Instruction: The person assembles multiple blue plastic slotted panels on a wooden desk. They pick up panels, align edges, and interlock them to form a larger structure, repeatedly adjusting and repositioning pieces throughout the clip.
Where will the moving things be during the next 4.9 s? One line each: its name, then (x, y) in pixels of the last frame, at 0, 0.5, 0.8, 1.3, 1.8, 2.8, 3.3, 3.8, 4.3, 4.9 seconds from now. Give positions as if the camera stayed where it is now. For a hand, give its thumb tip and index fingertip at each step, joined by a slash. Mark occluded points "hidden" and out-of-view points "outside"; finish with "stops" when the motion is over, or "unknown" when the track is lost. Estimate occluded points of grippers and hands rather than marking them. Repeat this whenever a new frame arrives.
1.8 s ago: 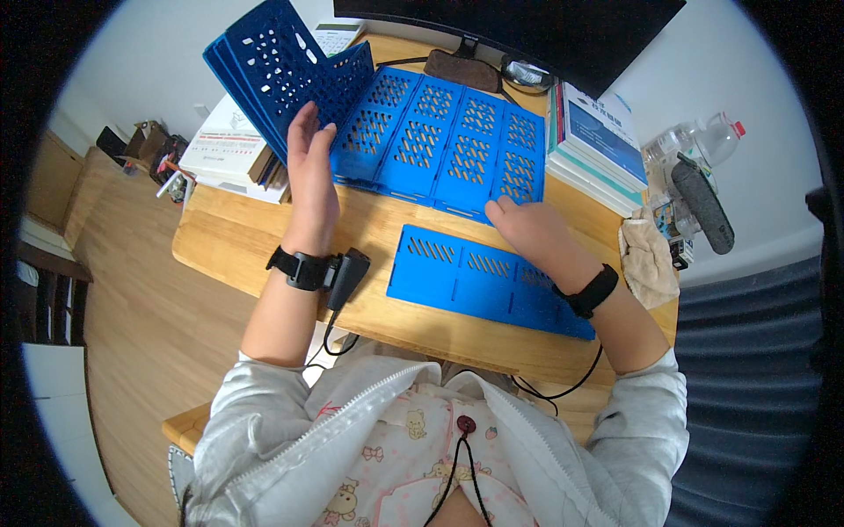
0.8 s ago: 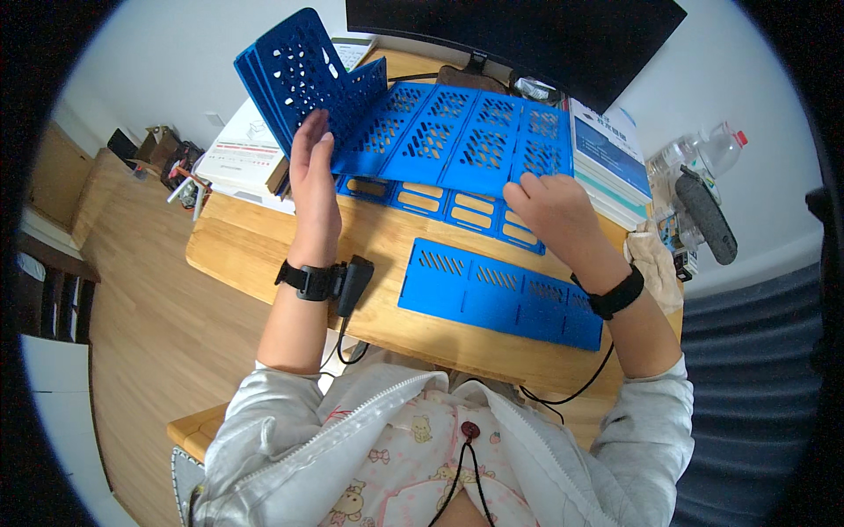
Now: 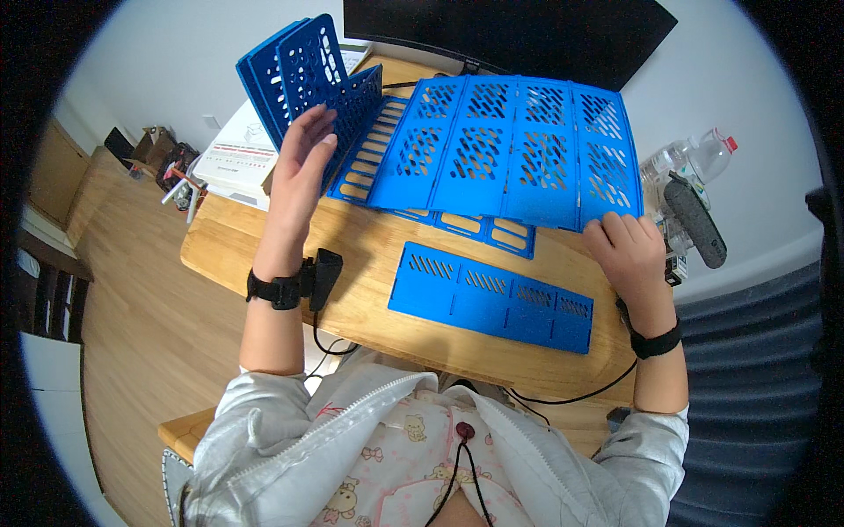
large blue panel with diagonal perforations: (509, 142) (575, 136) (562, 113) (620, 114) (588, 125) (520, 153) (537, 163) (568, 168) (551, 164) (515, 137)
stack of blue L-shaped dividers: (311, 95) (313, 99) (313, 97) (313, 100) (313, 107) (317, 110) (323, 115) (317, 111) stops
left hand: (332, 136)/(325, 106) (318, 131)/(322, 118) (323, 130)/(323, 115) (291, 136)/(286, 107) (280, 129)/(242, 117) (274, 131)/(269, 126) (290, 126)/(258, 110) (255, 122)/(222, 121) (411, 179)/(413, 154) (358, 130)/(358, 92)
right hand: (599, 230)/(603, 239) (649, 249)/(654, 249) (660, 248)/(674, 253) (691, 242)/(699, 262) (674, 243)/(668, 223) (615, 245)/(600, 237) (648, 240)/(615, 222) (673, 241)/(651, 222) (663, 245)/(633, 219) (667, 233)/(668, 213)

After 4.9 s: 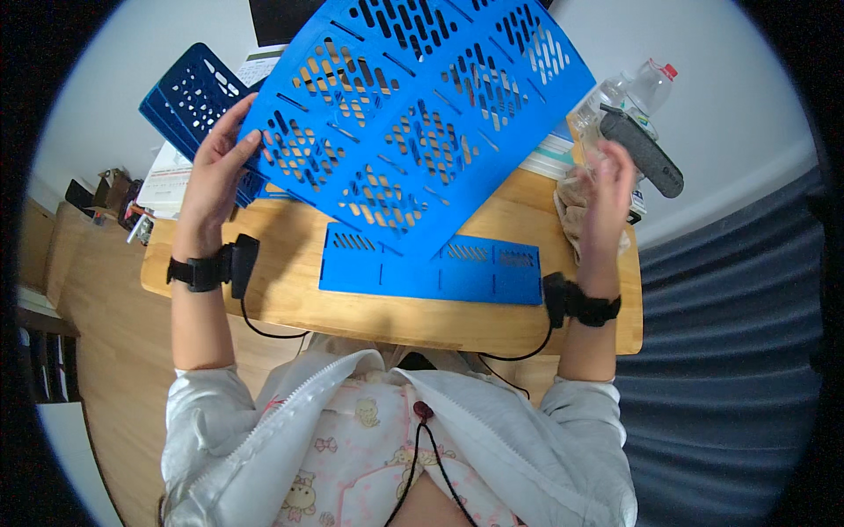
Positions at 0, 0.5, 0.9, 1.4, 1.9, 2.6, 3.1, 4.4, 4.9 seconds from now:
large blue panel with diagonal perforations: (411, 99) (432, 119) (459, 92) (457, 113) (447, 122) (445, 122) (446, 120) (440, 134) (451, 141)
left hand: (258, 130)/(257, 96) (232, 111)/(231, 65) (313, 158)/(317, 121) (325, 171)/(327, 128) (316, 172)/(312, 130) (310, 160)/(313, 133) (309, 162)/(315, 141) (294, 148)/(299, 129) (273, 120)/(272, 97)
right hand: (598, 161)/(599, 142) (598, 151)/(586, 133) (588, 156)/(575, 140) (580, 167)/(568, 160) (565, 181)/(556, 169) (545, 192)/(540, 179) (534, 203)/(530, 187) (596, 167)/(562, 151) (586, 191)/(571, 174)

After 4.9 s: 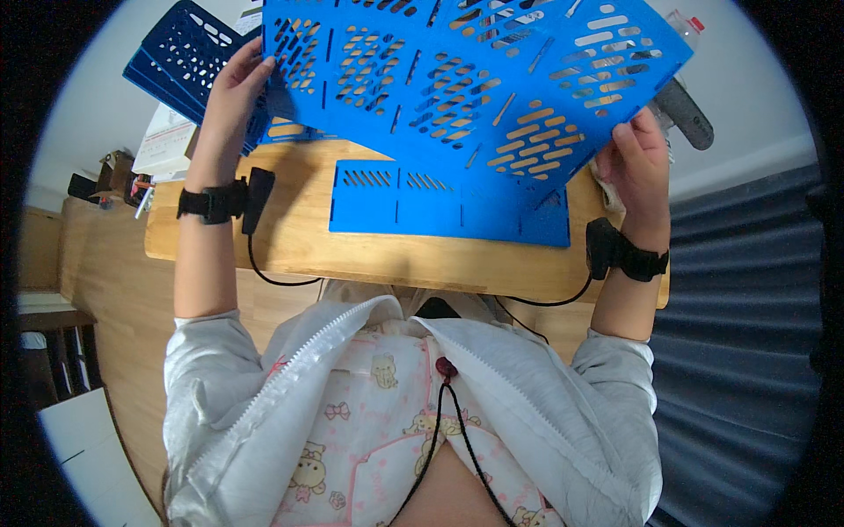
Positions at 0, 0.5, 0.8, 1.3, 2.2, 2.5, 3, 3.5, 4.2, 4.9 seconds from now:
large blue panel with diagonal perforations: (468, 66) (529, 60) (451, 34) (352, 2) (363, 13) (369, 12) (372, 11) (372, 5) (375, 5) (368, 10)
narrow blue slotted panel: (451, 207) (451, 207) (451, 207) (451, 207) (451, 207) (454, 203) (455, 208) (508, 200) (522, 73) (496, 85)
left hand: (269, 62)/(267, 41) (342, 63)/(336, 5) (400, 85)/(412, 5) (328, 62)/(329, 49) (315, 62)/(313, 37) (319, 63)/(315, 32) (342, 59)/(328, 14) (354, 54)/(340, 14) (371, 71)/(345, 9) (365, 72)/(338, 16)
right hand: (620, 124)/(603, 105) (629, 133)/(621, 99) (451, 85)/(460, 72) (333, 98)/(337, 82) (474, 241)/(458, 181) (481, 246)/(468, 184) (491, 250)/(474, 188) (569, 275)/(562, 193) (573, 91)/(491, 69) (548, 90)/(461, 87)

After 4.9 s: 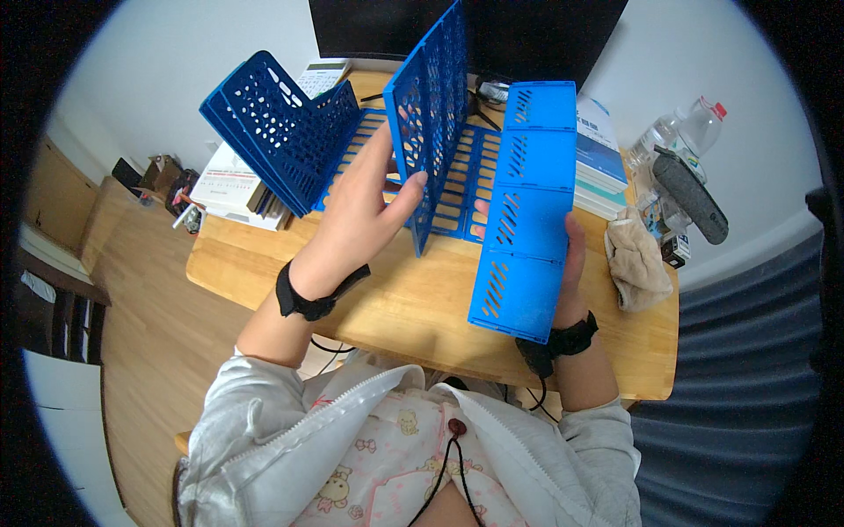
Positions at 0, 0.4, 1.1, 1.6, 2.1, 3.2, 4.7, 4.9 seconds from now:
large blue panel with diagonal perforations: (433, 116) (431, 115) (437, 115) (435, 114) (429, 116) (390, 144) (391, 151) (390, 155)
narrow blue slotted panel: (533, 198) (522, 194) (657, 183) (582, 170) (589, 165) (501, 304) (486, 296) (486, 296)
left hand: (423, 177)/(406, 116) (419, 176)/(407, 116) (433, 197)/(422, 128) (419, 187)/(416, 141) (401, 178)/(405, 155) (365, 166)/(367, 138) (355, 170)/(358, 153) (356, 170)/(358, 151)
right hand: (577, 207)/(503, 192) (553, 203)/(543, 172) (662, 215)/(658, 191) (596, 204)/(585, 202) (603, 227)/(601, 219) (536, 330)/(516, 308) (516, 335)/(500, 295) (529, 332)/(521, 269)

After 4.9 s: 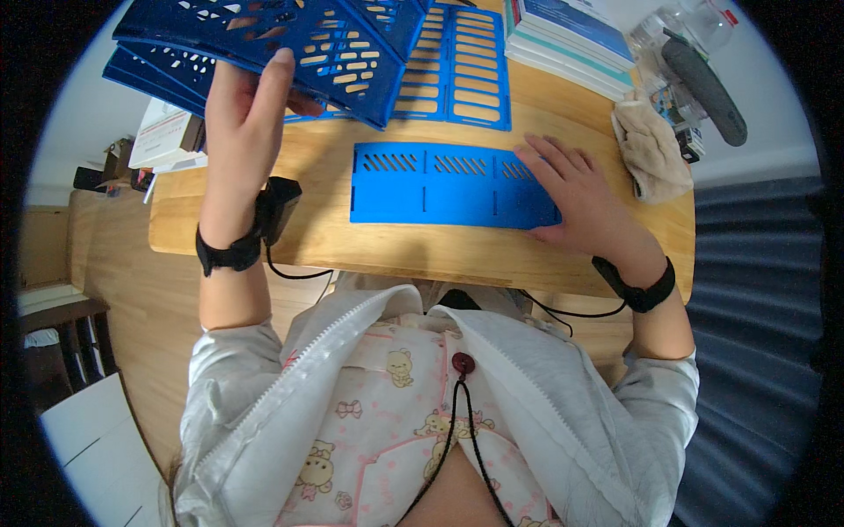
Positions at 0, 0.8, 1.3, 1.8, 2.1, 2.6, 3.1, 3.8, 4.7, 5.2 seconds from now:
large blue panel with diagonal perforations: (330, 29) (328, 34) (323, 31) (323, 31) (322, 30) outside outside outside (203, 10) (180, 18)
left hand: (286, 58)/(288, 37) (283, 60)/(284, 38) (284, 58)/(283, 35) (287, 60)/(284, 38) (288, 61)/(287, 40) (282, 61)/(281, 35) (261, 69)/(261, 43) (237, 78)/(235, 54) (178, 100)/(173, 78) (168, 94)/(165, 78)
right hand: (538, 225)/(522, 151) (538, 225)/(516, 153) (538, 226)/(516, 158) (540, 226)/(514, 163) (539, 216)/(517, 160) (676, 212)/(662, 176) (650, 215)/(633, 182) (723, 182)/(701, 134) (499, 121)/(494, 118) (496, 120)/(489, 117)

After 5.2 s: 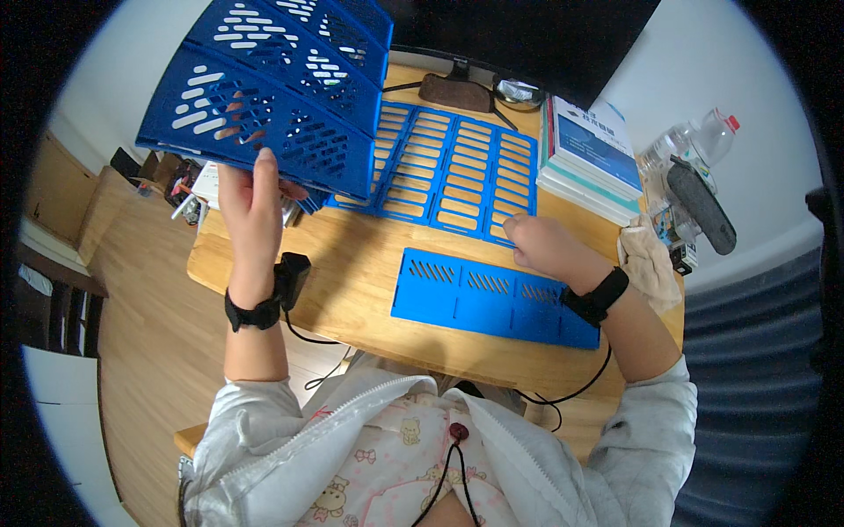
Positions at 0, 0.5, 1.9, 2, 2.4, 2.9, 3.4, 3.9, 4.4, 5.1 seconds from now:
large blue panel with diagonal perforations: (290, 79) (293, 83) (494, 68) (499, 83) (536, 101) (530, 104) (541, 98) (598, 125) (634, 174) (652, 208)
left hand: (265, 150)/(263, 131) (269, 148)/(268, 131) (503, 215)/(502, 132) (487, 219)/(499, 171) (374, 160)/(383, 152) (392, 177)/(398, 169) (365, 214)/(363, 212) (367, 226)/(362, 222) (385, 198)/(383, 167) (422, 219)/(429, 180)
right hand: (520, 242)/(515, 238) (519, 253)/(515, 243) (496, 212)/(505, 195) (518, 203)/(518, 191) (595, 197)/(591, 177) (608, 191)/(602, 165) (596, 195)/(591, 172) (639, 248)/(640, 224) (703, 335)/(707, 295) (696, 352)/(702, 320)

